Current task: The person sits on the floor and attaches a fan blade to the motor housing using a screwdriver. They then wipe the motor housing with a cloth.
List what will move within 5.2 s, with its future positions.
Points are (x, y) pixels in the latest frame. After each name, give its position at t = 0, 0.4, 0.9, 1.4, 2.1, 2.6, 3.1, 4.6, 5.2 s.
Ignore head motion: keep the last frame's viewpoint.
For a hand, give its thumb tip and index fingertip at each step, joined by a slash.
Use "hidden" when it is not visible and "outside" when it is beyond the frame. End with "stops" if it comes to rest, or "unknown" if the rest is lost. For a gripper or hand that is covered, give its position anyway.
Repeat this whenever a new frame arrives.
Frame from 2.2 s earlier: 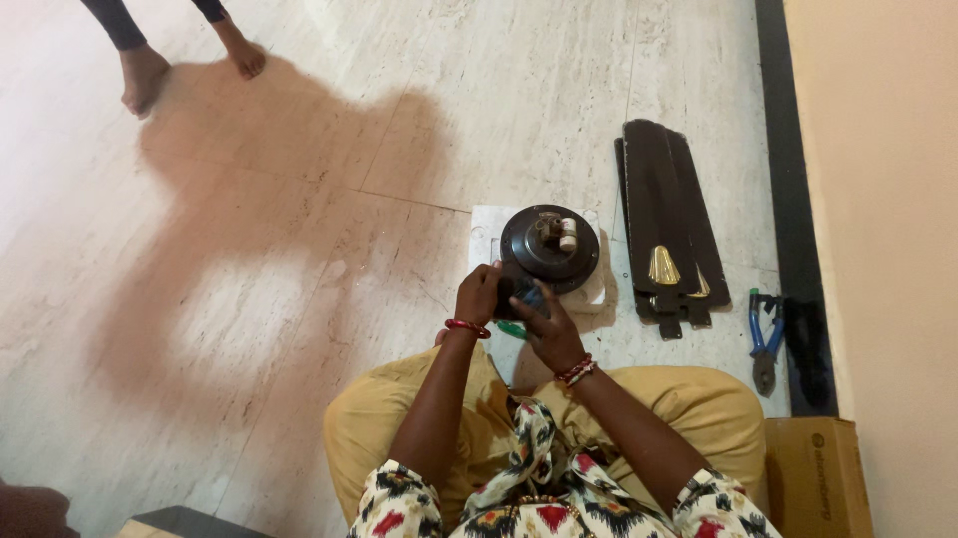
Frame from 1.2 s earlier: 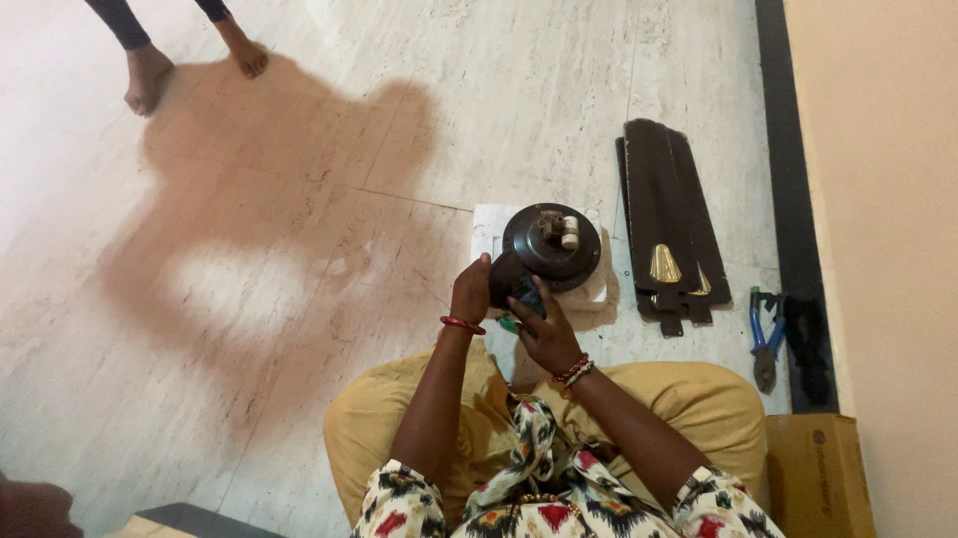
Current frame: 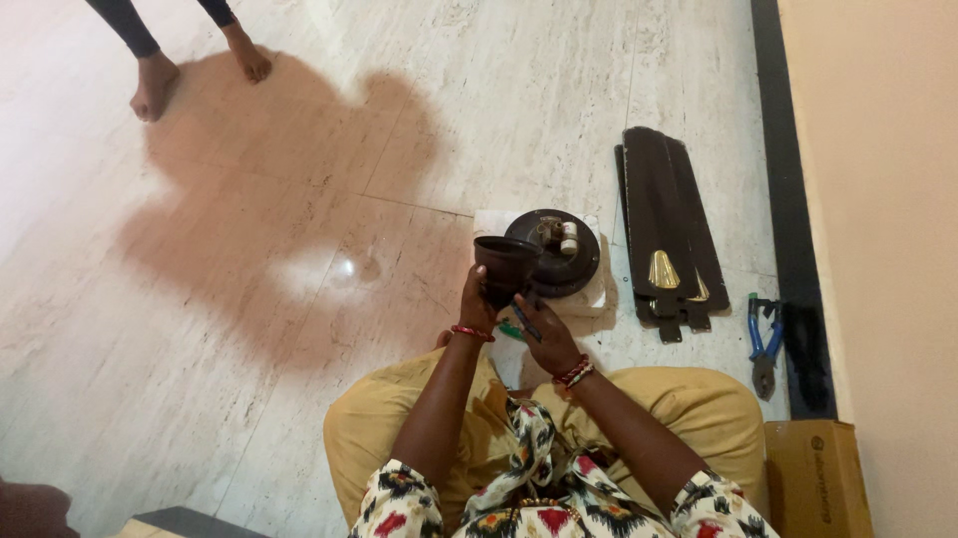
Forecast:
dark brown fan canopy cup: (504, 266) (510, 268) (545, 290) (541, 287) (531, 294) (540, 298) (534, 292) (550, 305) (555, 299)
small blue cloth: (524, 314) (593, 272) (575, 294) (569, 296) (554, 315) (563, 317) (547, 314) hidden hidden
left hand: (481, 267)/(495, 255) (495, 277)/(488, 255) (528, 308)/(524, 271) (523, 294)/(520, 266) (515, 283)/(514, 274) (521, 276)/(522, 273) (507, 264)/(517, 281) (527, 268)/(533, 285) (532, 268)/(536, 276)
right hand: (522, 327)/(519, 293) (594, 284)/(605, 263) (566, 297)/(560, 295) (555, 303)/(555, 307) (538, 323)/(540, 319) (546, 318)/(546, 326) (546, 329)/(549, 316) (547, 314)/(548, 299) (542, 321)/(542, 322)

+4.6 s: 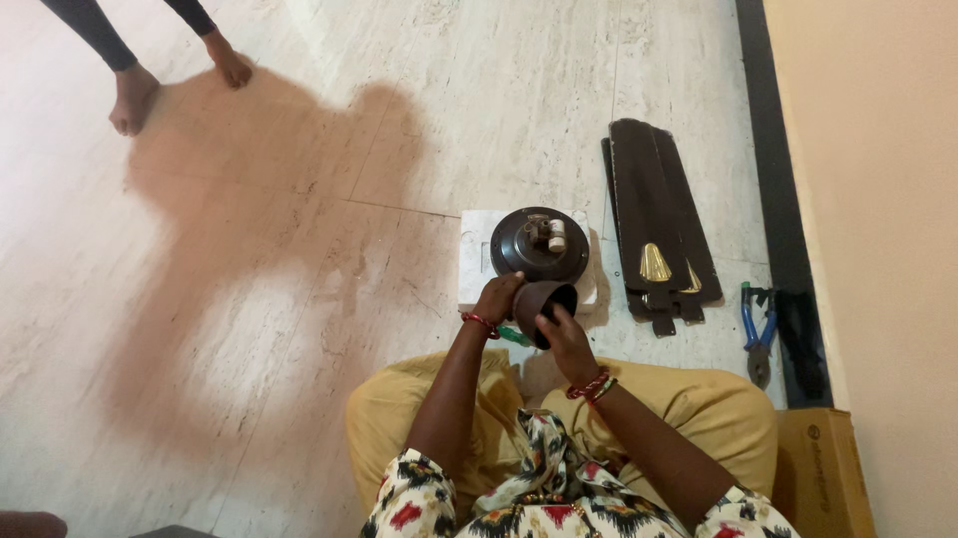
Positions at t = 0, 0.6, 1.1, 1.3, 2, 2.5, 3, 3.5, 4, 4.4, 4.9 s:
dark brown fan canopy cup: (542, 309) (546, 303) (549, 309) (543, 309) (531, 307) (533, 317) (534, 316) (529, 314) (527, 312) stops
small blue cloth: hidden hidden hidden hidden hidden hidden hidden (554, 325) (551, 320) (555, 324) (534, 350)
left hand: (517, 273)/(524, 290) (521, 273)/(526, 281) (526, 279)/(528, 280) (519, 275)/(521, 280) (506, 272)/(511, 289) (512, 280)/(511, 307) (510, 281)/(511, 301) (505, 278)/(505, 294) (501, 280)/(502, 301) stops
right hand: (538, 319)/(539, 304) (535, 326)/(534, 327) (548, 315)/(539, 308) (530, 336)/(529, 328) (537, 338)/(533, 331) (532, 347)/(527, 338) (540, 340)/(536, 315) (542, 324)/(540, 314) (534, 336)/(542, 325) (546, 330)/(542, 314) (524, 352)/(531, 341)

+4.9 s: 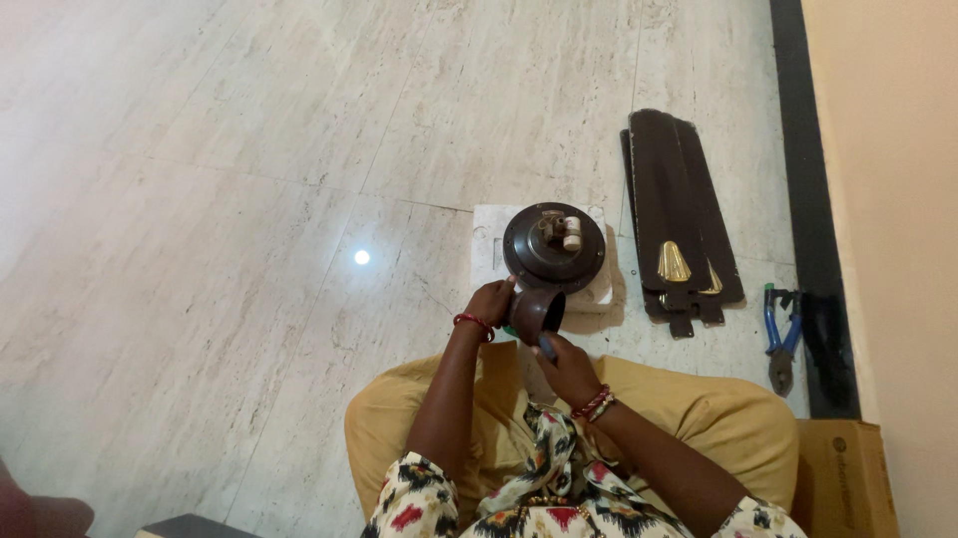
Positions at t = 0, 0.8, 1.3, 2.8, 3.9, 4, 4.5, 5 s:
dark brown fan canopy cup: (534, 312) (550, 302) (528, 299) (424, 260) (427, 261) (425, 260) (432, 258) (424, 261)
small blue cloth: (546, 347) (586, 318) (557, 343) (552, 314) stops
left hand: (515, 278)/(514, 297) (524, 279)/(526, 280) (501, 264)/(504, 292) (413, 251)/(415, 236) (417, 251)/(423, 245) (416, 250)/(423, 244) (424, 243)/(426, 227) (457, 247)/(458, 233)
right hand: (537, 349)/(543, 337) (567, 316)/(567, 316) (552, 339)/(547, 328) (559, 329)/(554, 312) (556, 332)/(551, 315) (555, 332)/(551, 315) (558, 327)/(550, 302) (558, 321)/(563, 309)

